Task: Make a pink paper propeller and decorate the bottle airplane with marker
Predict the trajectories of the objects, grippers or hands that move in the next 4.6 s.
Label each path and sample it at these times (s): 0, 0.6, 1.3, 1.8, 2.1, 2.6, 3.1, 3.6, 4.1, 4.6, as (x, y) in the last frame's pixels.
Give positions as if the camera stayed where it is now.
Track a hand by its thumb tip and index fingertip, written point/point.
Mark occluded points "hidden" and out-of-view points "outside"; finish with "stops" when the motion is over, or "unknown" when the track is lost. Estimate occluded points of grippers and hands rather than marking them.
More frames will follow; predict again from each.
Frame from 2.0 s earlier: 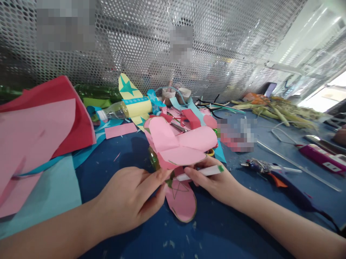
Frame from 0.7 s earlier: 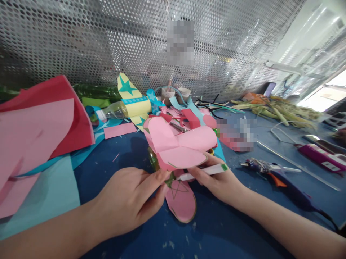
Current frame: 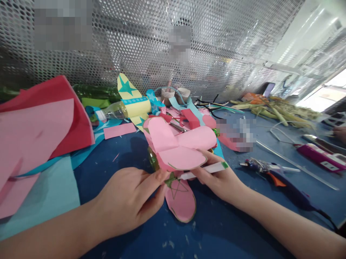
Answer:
right hand: (188, 166)/(199, 174) (188, 167)/(196, 174) (189, 167)/(199, 173) (185, 168)/(194, 176) (185, 168)/(194, 176) (183, 170)/(195, 179) (183, 170)/(194, 178) (182, 170)/(195, 179) (185, 171)/(196, 180) (184, 171)/(199, 181)

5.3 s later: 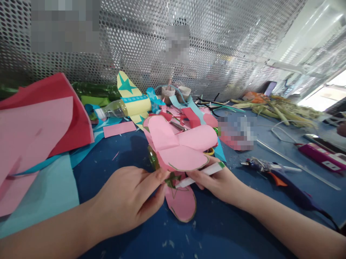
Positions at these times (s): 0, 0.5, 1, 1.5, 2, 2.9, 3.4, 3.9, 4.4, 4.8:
left hand: (162, 185)/(170, 174) (163, 185)/(169, 175) (164, 185)/(171, 173) (162, 184)/(169, 176) (164, 183)/(171, 173) (162, 184)/(168, 175) (164, 184)/(170, 174) (164, 185)/(172, 167) (163, 184)/(171, 172) (163, 185)/(173, 171)

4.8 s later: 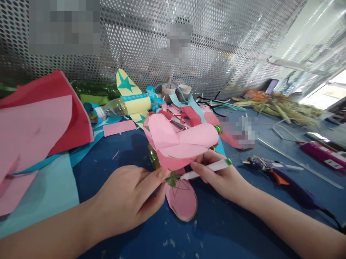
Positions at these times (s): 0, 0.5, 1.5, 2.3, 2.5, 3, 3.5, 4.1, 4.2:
left hand: (163, 184)/(174, 170) (163, 184)/(173, 168) (164, 183)/(167, 178) (164, 183)/(169, 176) (163, 184)/(169, 175) stops

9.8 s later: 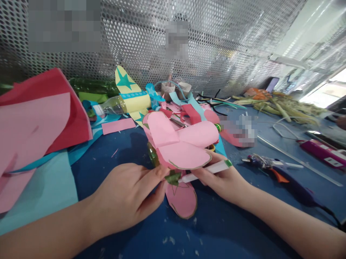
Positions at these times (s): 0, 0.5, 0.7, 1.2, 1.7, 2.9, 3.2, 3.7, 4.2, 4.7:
white marker with green end: (207, 171) (206, 171) (207, 170) (207, 169) (208, 165) (206, 177) (205, 177) (205, 177) (214, 175) (206, 179)
left hand: (162, 180)/(170, 172) (162, 181)/(170, 171) (162, 181)/(170, 171) (162, 182)/(172, 168) (161, 181)/(171, 169) (162, 182)/(171, 172) (164, 181)/(172, 171) (163, 181)/(169, 172) (162, 180)/(168, 175) (163, 180)/(181, 154)
right hand: (189, 165)/(199, 172) (190, 164)/(200, 171) (191, 165)/(200, 172) (192, 162)/(203, 170) (191, 160)/(201, 166) (180, 176)/(197, 178) (181, 175)/(198, 179) (181, 178)/(198, 179) stops

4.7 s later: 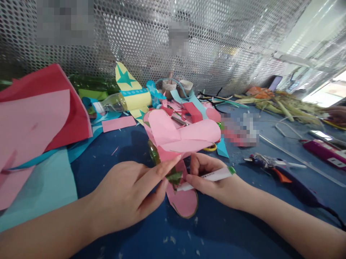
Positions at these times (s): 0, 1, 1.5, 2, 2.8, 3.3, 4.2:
left hand: (164, 179)/(182, 152) (164, 180)/(181, 156) (163, 181)/(180, 157) (163, 181)/(180, 158) (164, 179)/(177, 159) stops

